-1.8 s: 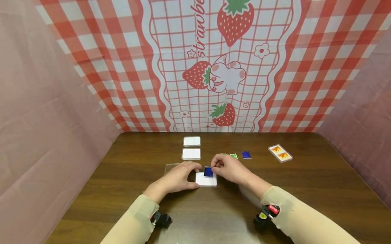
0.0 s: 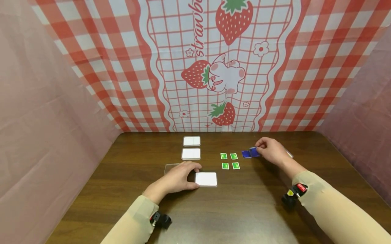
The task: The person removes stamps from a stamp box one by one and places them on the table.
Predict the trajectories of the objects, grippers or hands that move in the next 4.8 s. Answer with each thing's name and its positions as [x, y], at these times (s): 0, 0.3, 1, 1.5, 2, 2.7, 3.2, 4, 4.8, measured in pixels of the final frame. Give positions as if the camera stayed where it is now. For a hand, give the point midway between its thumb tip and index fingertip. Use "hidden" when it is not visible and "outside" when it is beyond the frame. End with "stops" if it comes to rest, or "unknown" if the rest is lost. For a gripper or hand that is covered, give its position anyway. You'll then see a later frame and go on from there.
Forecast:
left hand: [204, 176] [204, 176] [204, 177] [204, 176] [204, 176] [204, 176] [204, 177] [199, 174] [182, 170]
right hand: [259, 147] [261, 148] [263, 150] [262, 148] [249, 152] [220, 173] [216, 177] stops

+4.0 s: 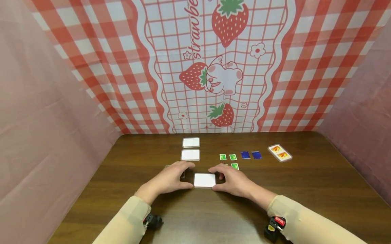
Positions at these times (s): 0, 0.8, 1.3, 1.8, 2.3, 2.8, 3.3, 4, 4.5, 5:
clear plastic lid: hidden [175, 172] [174, 172] [174, 173] [177, 173] [189, 173] [200, 177] [204, 180] stops
left hand: [198, 175] [181, 171] [177, 172] [176, 171] [179, 172] [191, 173] [200, 176] [205, 178] stops

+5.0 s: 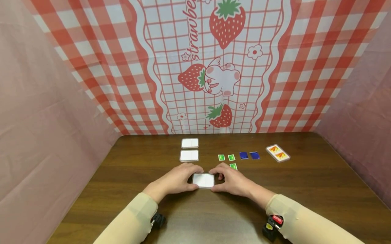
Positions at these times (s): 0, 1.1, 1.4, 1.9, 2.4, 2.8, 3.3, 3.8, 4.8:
white stamp box base: [203, 180] [198, 181] [189, 181] [173, 177] [165, 169] [164, 163] [164, 155] [166, 150] [167, 145]
clear plastic lid: [203, 180] [198, 180] [189, 180] [173, 177] [165, 168] [164, 163] [164, 155] [166, 150] [167, 145]
left hand: [205, 178] [199, 180] [190, 180] [174, 177] [167, 169] [166, 163] [167, 156] [168, 151] [168, 147]
right hand: [213, 180] [213, 179] [213, 179] [213, 178] [213, 178] [213, 178] [212, 177] [216, 172] [249, 158]

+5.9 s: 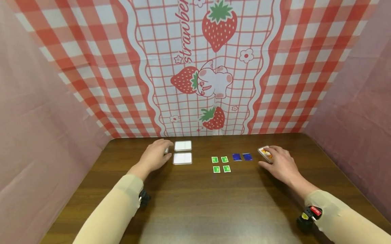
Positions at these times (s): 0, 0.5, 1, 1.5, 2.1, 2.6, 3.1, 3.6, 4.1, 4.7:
white stamp box base with orange stamps: [269, 155] [270, 155] [269, 154] [269, 154] [270, 156] [262, 160] [232, 176] [213, 190] stops
clear plastic lid: [269, 154] [270, 154] [269, 154] [269, 153] [270, 155] [262, 159] [232, 175] [213, 189] stops
orange and yellow stamp: hidden [272, 157] [272, 156] [271, 157] [273, 158] [267, 163] [237, 178] [218, 190] stops
left hand: [176, 149] [194, 153] [207, 157] [217, 162] [223, 166] [221, 168] [217, 176] [213, 189] stops
right hand: [264, 155] [270, 156] [271, 157] [272, 156] [275, 159] [268, 165] [242, 181] [225, 193] stops

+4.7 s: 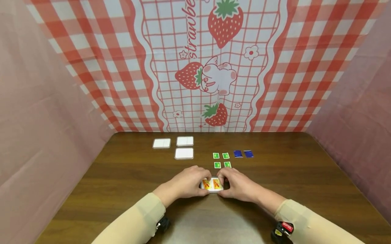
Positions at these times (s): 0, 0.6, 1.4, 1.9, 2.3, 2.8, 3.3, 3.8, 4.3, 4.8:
clear plastic lid: [212, 184] [213, 185] [212, 183] [212, 181] [212, 180] [213, 180] [213, 180] [213, 180] [212, 182] [206, 177]
left hand: [212, 186] [210, 186] [209, 185] [208, 183] [209, 184] [210, 184] [210, 184] [210, 183] [209, 182] [204, 180]

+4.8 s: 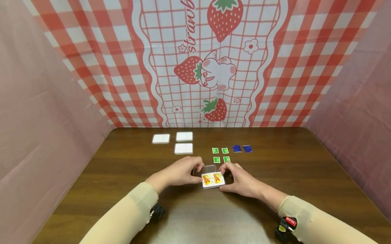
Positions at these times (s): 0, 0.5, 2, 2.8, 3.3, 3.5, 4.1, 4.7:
clear plastic lid: [205, 172] [187, 168] [180, 168] [177, 167] stops
orange and yellow stamp: [218, 178] [218, 179] [218, 179] [217, 179] [218, 179] [218, 179] [220, 176] [231, 167]
left hand: [203, 175] [187, 171] [199, 170] [212, 177] stops
right hand: [224, 180] [223, 180] [220, 177] [221, 177] [221, 178] [220, 178] [222, 175] [234, 164]

